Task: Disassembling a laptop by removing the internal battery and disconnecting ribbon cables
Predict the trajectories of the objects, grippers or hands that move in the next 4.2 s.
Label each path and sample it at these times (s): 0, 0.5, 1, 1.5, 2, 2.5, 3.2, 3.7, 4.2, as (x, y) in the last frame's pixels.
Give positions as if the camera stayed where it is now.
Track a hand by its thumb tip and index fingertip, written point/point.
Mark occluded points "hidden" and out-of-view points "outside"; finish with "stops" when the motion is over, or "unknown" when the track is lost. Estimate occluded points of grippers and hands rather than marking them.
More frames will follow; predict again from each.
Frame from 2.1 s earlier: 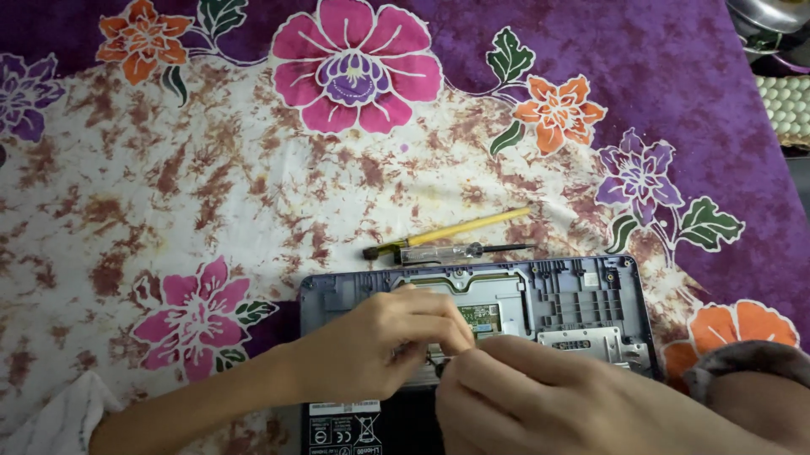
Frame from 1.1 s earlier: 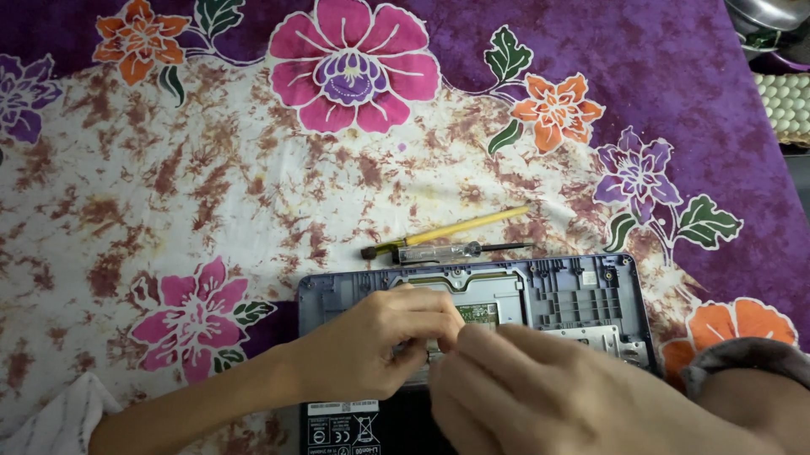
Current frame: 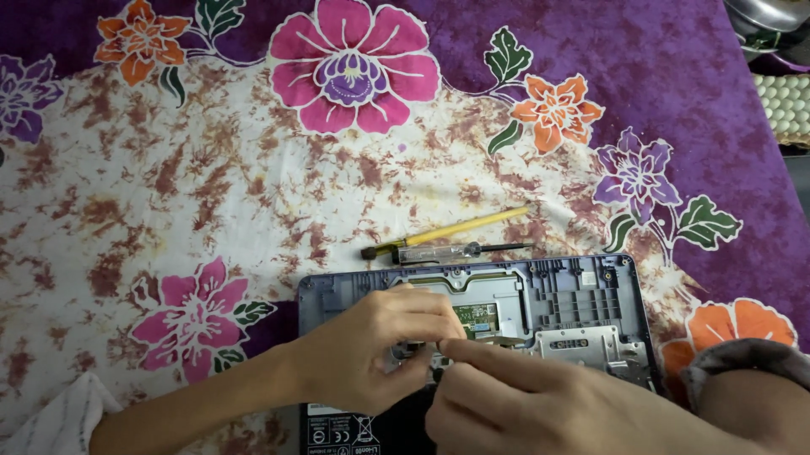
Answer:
left hand: (435, 345)/(451, 363) (446, 393)/(460, 387) (452, 390)/(447, 380) (442, 394)/(446, 393) (449, 389)/(450, 391) (448, 390)/(444, 392) (440, 390)/(428, 378) (451, 379)/(439, 373) (455, 382)/(448, 374)
right hand: (450, 408)/(475, 423) (452, 413)/(475, 420) (446, 394)/(482, 402) (448, 414)/(458, 414) (476, 382)/(467, 398) (436, 411)/(479, 418) (397, 418)/(479, 404) (446, 383)/(450, 390) (437, 387)/(487, 395)

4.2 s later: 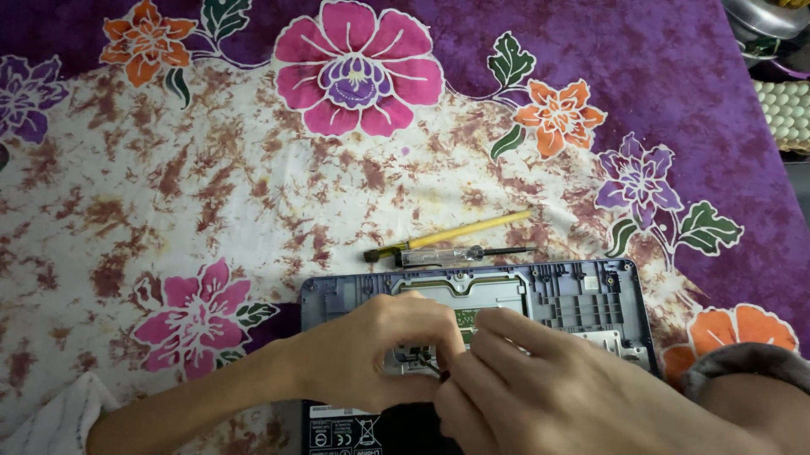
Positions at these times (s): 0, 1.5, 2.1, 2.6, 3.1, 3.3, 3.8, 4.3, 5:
left hand: (457, 384)/(450, 376) (446, 398)/(435, 383) (440, 379)/(434, 380) (429, 377)/(433, 377) (440, 371)/(445, 379) (445, 369)/(445, 373) (440, 368)/(444, 372) (436, 372)/(441, 370) (451, 384)/(442, 374)
right hand: (440, 389)/(489, 397) (430, 396)/(475, 406) (432, 396)/(472, 398) (431, 385)/(466, 394) (445, 380)/(478, 397) (447, 375)/(479, 392) (440, 373)/(476, 390) (431, 380)/(474, 382) (448, 383)/(491, 393)

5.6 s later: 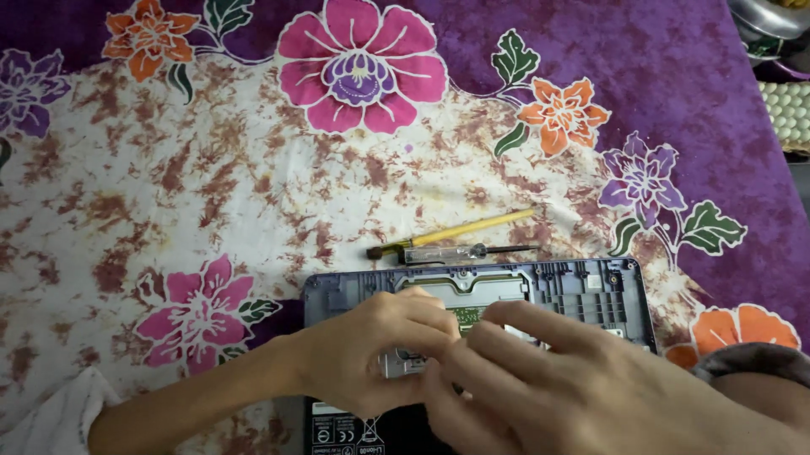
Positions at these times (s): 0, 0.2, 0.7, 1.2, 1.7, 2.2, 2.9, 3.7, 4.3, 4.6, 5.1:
right hand: (442, 376)/(452, 378) (436, 400)/(474, 412) (432, 382)/(463, 395) (430, 405)/(461, 406) (441, 397)/(469, 403) (438, 399)/(471, 408) (437, 405)/(459, 403) (440, 407)/(447, 404) (432, 406)/(446, 402) (440, 402)/(474, 404) (442, 403)/(452, 402)

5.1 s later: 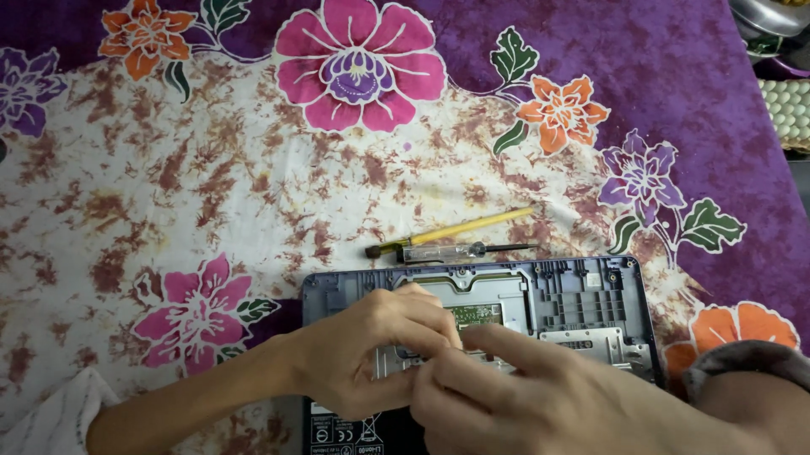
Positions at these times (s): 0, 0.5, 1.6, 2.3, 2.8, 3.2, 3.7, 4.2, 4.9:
left hand: (440, 374)/(446, 383) (439, 372)/(449, 384) (441, 368)/(423, 373) (440, 371)/(446, 380) (414, 350)/(454, 374) (421, 366)/(438, 370) (455, 373)/(445, 360) (454, 378)/(437, 365) (430, 361)/(426, 365)
right hand: (440, 402)/(450, 401) (433, 406)/(450, 399) (421, 385)/(471, 402) (451, 405)/(458, 408) (461, 396)/(465, 404) (428, 400)/(465, 403) (422, 390)/(472, 375) (424, 390)/(479, 396) (440, 365)/(431, 368)

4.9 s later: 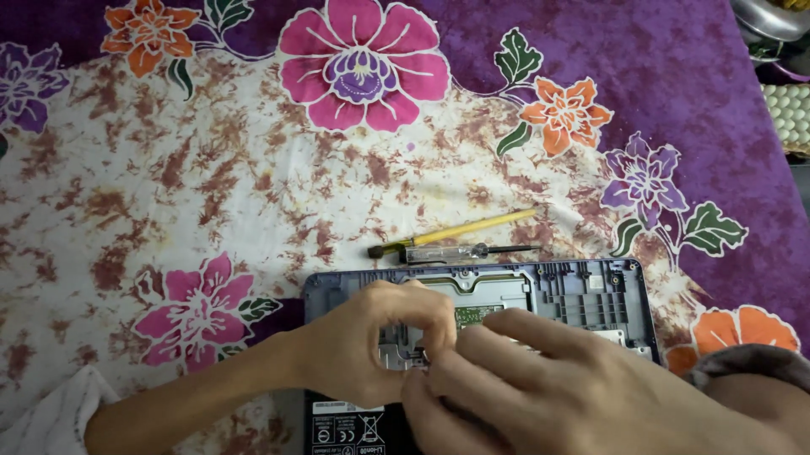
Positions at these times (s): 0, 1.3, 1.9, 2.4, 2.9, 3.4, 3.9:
left hand: (433, 362)/(429, 366) (452, 387)/(434, 369) (457, 390)/(433, 367) (452, 389)/(447, 366) (441, 387)/(444, 375) (455, 375)/(452, 362) (450, 367)/(453, 361)
right hand: (445, 367)/(436, 370) (424, 398)/(484, 383) (417, 419)/(479, 390) (440, 388)/(487, 393) (437, 390)/(468, 390) (439, 387)/(477, 402) (447, 366)/(456, 373)

